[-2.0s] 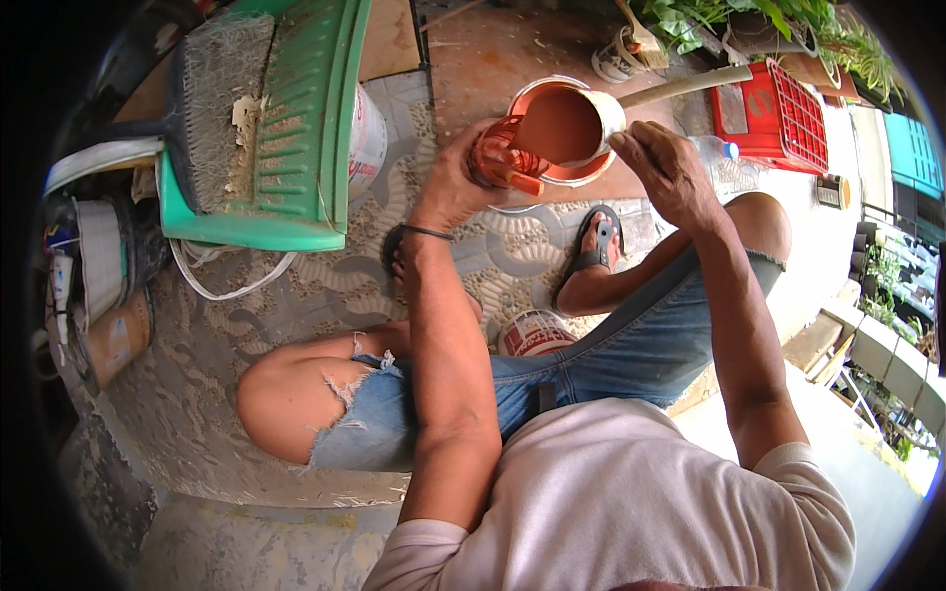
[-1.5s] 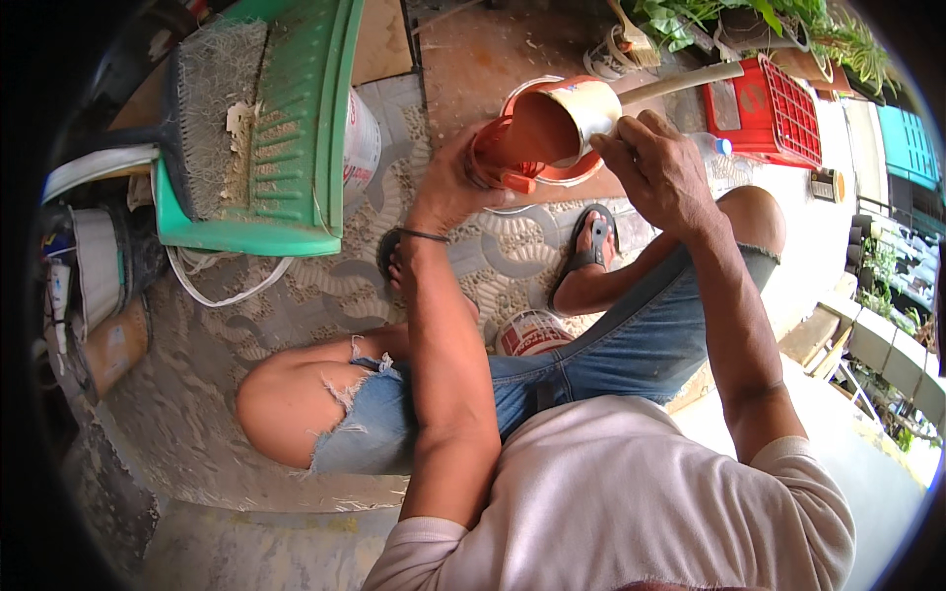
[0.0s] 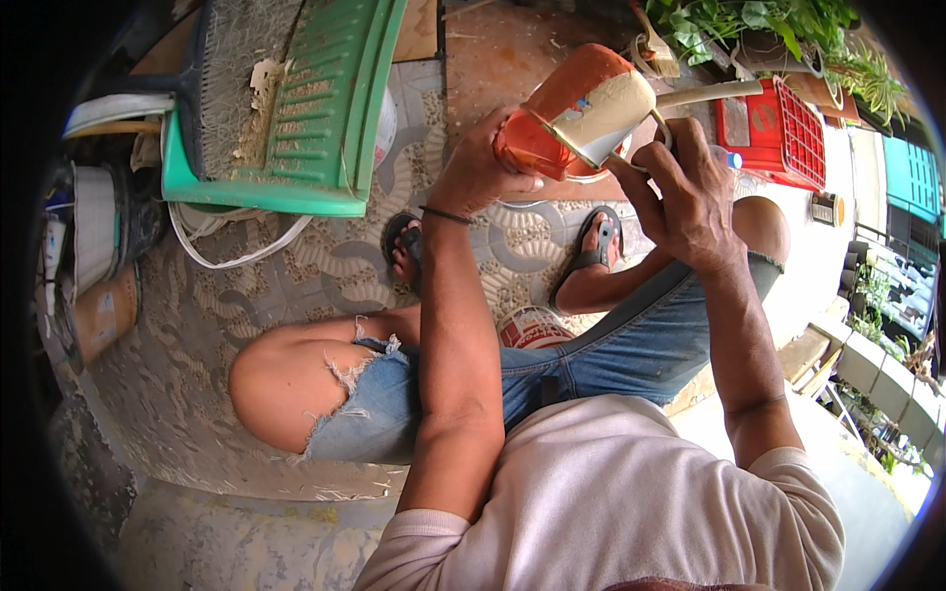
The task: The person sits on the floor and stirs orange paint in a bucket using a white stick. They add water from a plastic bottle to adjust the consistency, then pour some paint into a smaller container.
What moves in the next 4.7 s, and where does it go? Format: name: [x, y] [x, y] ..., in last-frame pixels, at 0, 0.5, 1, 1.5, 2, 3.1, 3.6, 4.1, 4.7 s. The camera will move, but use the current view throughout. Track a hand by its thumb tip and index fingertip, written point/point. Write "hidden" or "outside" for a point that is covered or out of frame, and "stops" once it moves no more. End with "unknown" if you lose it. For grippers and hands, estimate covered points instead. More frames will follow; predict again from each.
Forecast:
white paint-stained mug: [591, 103] [613, 94] [575, 135] [567, 144] [588, 133] [582, 100] [576, 96] [571, 100] [581, 94]
small orange paint container with brush: [529, 145] [533, 135] [502, 127] [500, 128] [503, 134] [520, 138] [516, 140] [513, 140] [517, 133]
left hand: [538, 185]/[530, 119] [540, 180]/[528, 110] [517, 168]/[497, 104] [515, 168]/[494, 105] [516, 172]/[497, 110] [525, 182]/[517, 116] stops
right hand: [617, 166]/[635, 160] [656, 122]/[647, 150] [579, 138]/[595, 150] [566, 144]/[581, 153] [622, 139]/[628, 163] [597, 148]/[621, 137] [597, 159]/[616, 140] [593, 166]/[612, 147] [604, 155]/[628, 148]

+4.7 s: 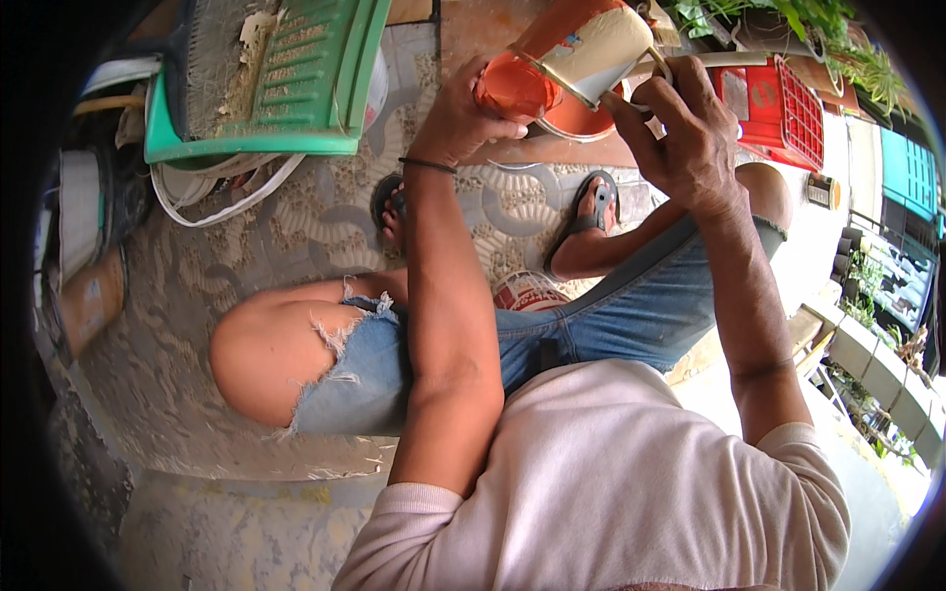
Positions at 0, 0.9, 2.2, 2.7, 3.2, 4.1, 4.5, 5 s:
right hand: [609, 106]/[635, 100] [632, 99]/[648, 91] [608, 106]/[632, 102] [603, 106]/[631, 101] [604, 106]/[627, 99] [605, 100]/[624, 96] [608, 94]/[634, 90] [601, 104]/[627, 95]

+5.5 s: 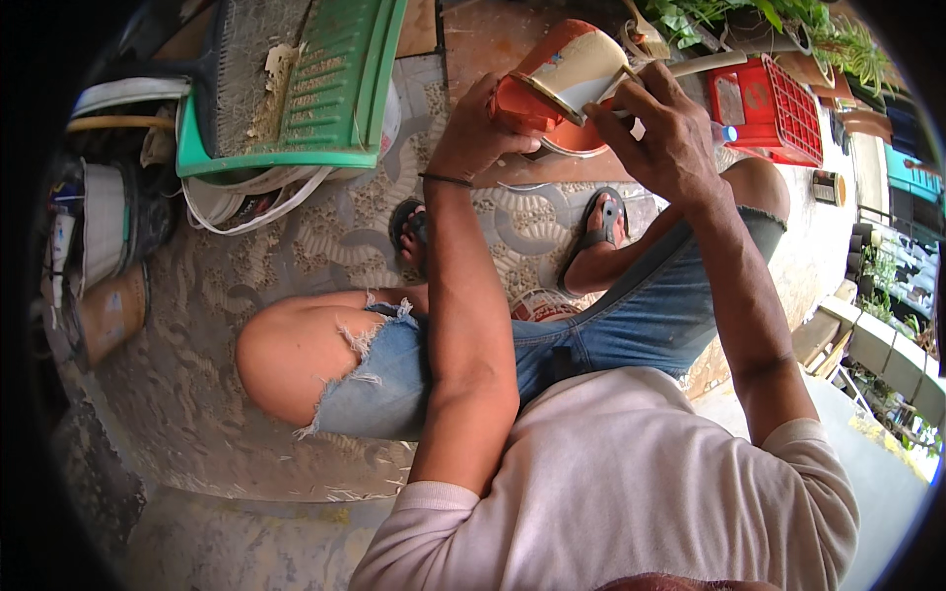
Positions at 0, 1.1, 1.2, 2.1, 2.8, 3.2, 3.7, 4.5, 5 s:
white paint-stained mug: [572, 69] [588, 67] [589, 68] [585, 113] [583, 119] [585, 116] [578, 116] [577, 117] [587, 116]
small orange paint container with brush: [525, 106] [526, 100] [524, 100] [477, 114] [478, 142] [489, 137] stops
left hand: [535, 147]/[524, 82] [543, 145]/[528, 84] [540, 144]/[526, 83] [502, 136]/[468, 101] [496, 151]/[461, 126] [493, 171]/[483, 181] [597, 137]/[588, 135] [569, 147]/[568, 160] [595, 137]/[590, 144]
right hand: [592, 117]/[617, 108] [609, 101]/[622, 99] [620, 93]/[624, 100] [612, 127]/[609, 147] [601, 138]/[600, 161] [597, 133]/[580, 155] [581, 144]/[560, 155] [583, 157]/[573, 160] [583, 149]/[582, 153]

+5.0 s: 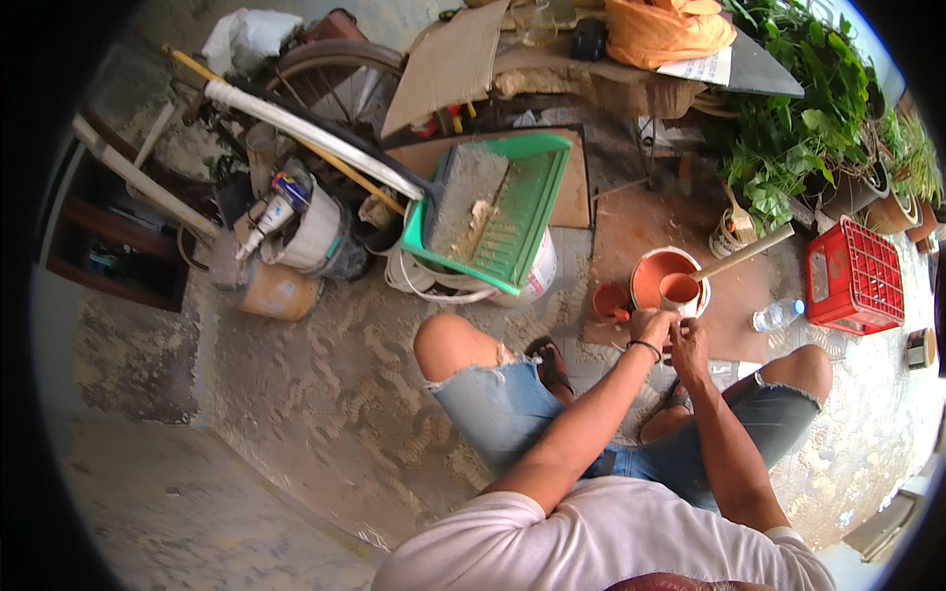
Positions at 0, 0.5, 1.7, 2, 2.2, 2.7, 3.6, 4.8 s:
white paint-stained mug: [680, 293] [672, 291] [677, 282] [676, 281] [667, 270] [646, 258] [634, 236] [687, 277]
left hand: [683, 310]/[679, 315] [669, 311]/[668, 319] [656, 284]/[647, 282] [654, 281]/[647, 278] [644, 272]/[638, 274] [623, 260]/[621, 259] [614, 243]/[607, 243] [700, 297]/[701, 297]
right hand: [673, 319]/[675, 323] [702, 331]/[718, 324] [714, 337]/[728, 335] [715, 337]/[729, 336] [715, 336]/[729, 335] [712, 336]/[727, 334] [717, 332]/[732, 334] [696, 307]/[705, 303]

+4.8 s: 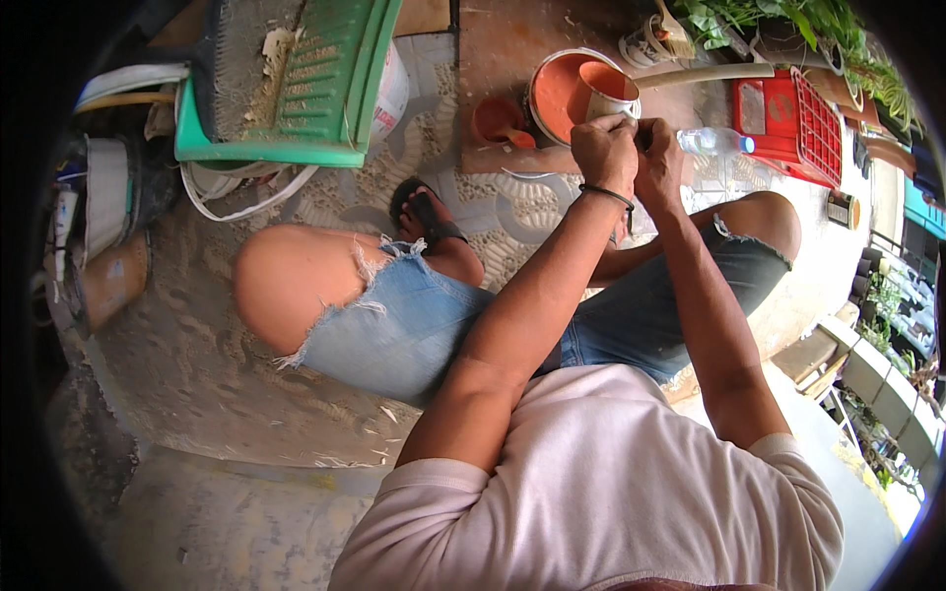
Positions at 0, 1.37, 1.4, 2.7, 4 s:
white paint-stained mug: [609, 92] [620, 119] [620, 120] [608, 53] [536, 28]
left hand: [631, 118]/[630, 118] [658, 306]/[650, 282] [659, 307]/[651, 283] [647, 301]/[643, 265] [481, 202]/[470, 184]
right hand: [626, 131]/[636, 126] [630, 121]/[645, 116] [632, 121]/[647, 117] [646, 73]/[635, 82] outside

